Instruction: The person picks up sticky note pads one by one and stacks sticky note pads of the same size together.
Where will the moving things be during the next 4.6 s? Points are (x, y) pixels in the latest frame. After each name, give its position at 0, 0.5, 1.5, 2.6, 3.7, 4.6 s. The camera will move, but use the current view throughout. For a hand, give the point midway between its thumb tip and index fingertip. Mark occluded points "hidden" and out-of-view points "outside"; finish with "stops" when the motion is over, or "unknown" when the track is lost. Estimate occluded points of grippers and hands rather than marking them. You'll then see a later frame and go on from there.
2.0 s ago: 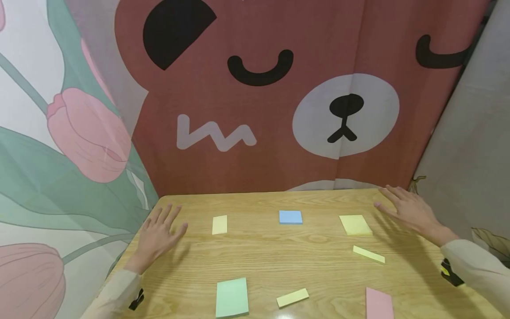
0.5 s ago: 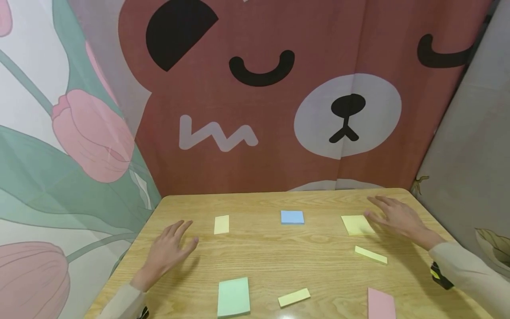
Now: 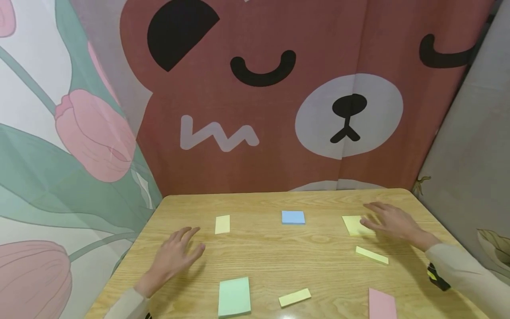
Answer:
left hand: (202, 238) (206, 242) (217, 255) (226, 276) (231, 290) (232, 297)
right hand: (366, 214) (362, 218) (360, 223) (357, 225) stops

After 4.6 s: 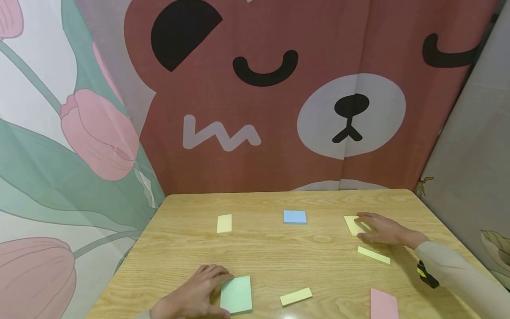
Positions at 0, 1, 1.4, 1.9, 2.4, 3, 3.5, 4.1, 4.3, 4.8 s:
green square sticky note pad: (236, 295) (236, 295) (236, 295) (236, 295) (235, 293) (235, 291) (237, 288) (240, 282) (242, 279) (247, 277)
left hand: (234, 295) (234, 297) (234, 296) (234, 296) (235, 295) (235, 293) (235, 291) (238, 284) (240, 281) (245, 279)

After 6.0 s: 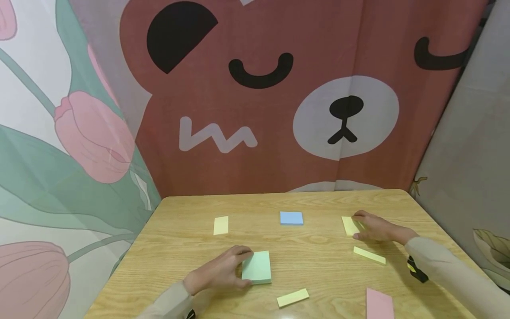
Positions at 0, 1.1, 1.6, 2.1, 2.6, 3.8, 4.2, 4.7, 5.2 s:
green square sticky note pad: (256, 267) (263, 262) stops
left hand: (254, 269) (262, 263) (263, 263) (263, 263) (262, 263) (257, 262) unknown

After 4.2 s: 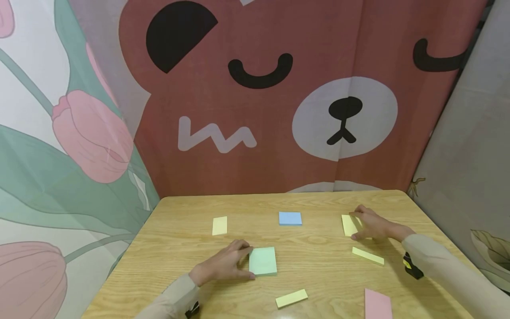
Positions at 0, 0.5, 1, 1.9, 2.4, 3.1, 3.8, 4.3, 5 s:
yellow square sticky note pad: (353, 225) (354, 225) (354, 225) (356, 226) (358, 227) (355, 227) (349, 226) (346, 228) (341, 230)
right hand: (353, 226) (352, 225) (351, 225) (354, 214) (356, 213) (355, 214) (348, 213) (345, 214) (339, 216)

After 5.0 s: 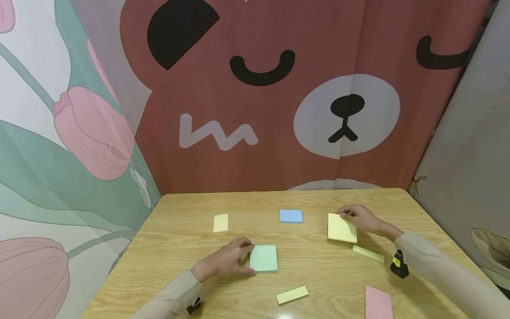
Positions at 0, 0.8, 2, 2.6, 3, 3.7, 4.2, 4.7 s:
yellow square sticky note pad: (342, 228) (331, 235) (317, 242) (310, 244) (306, 246) (300, 247) (296, 246) (292, 248)
right hand: (340, 214) (329, 222) (315, 228) (307, 230) (304, 234) (298, 234) (294, 234) (290, 235)

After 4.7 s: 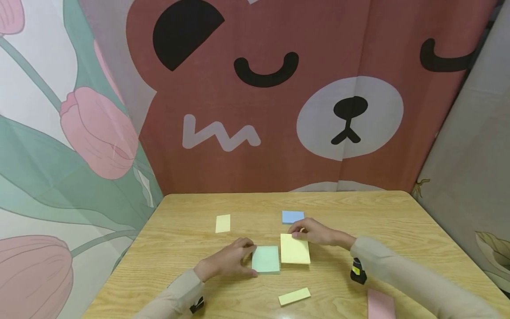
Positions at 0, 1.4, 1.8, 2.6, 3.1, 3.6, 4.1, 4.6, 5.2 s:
green square sticky note pad: (266, 259) (263, 260) (260, 260) (258, 260) (256, 260) (255, 261) (254, 260) (255, 262) (262, 271)
yellow square sticky note pad: (295, 249) (281, 253) (278, 255) (275, 255) (273, 256) (270, 257) stops
right hand: (293, 236) (280, 241) (277, 242) (273, 247) (271, 247) (269, 248) (269, 252) (272, 260) (269, 261)

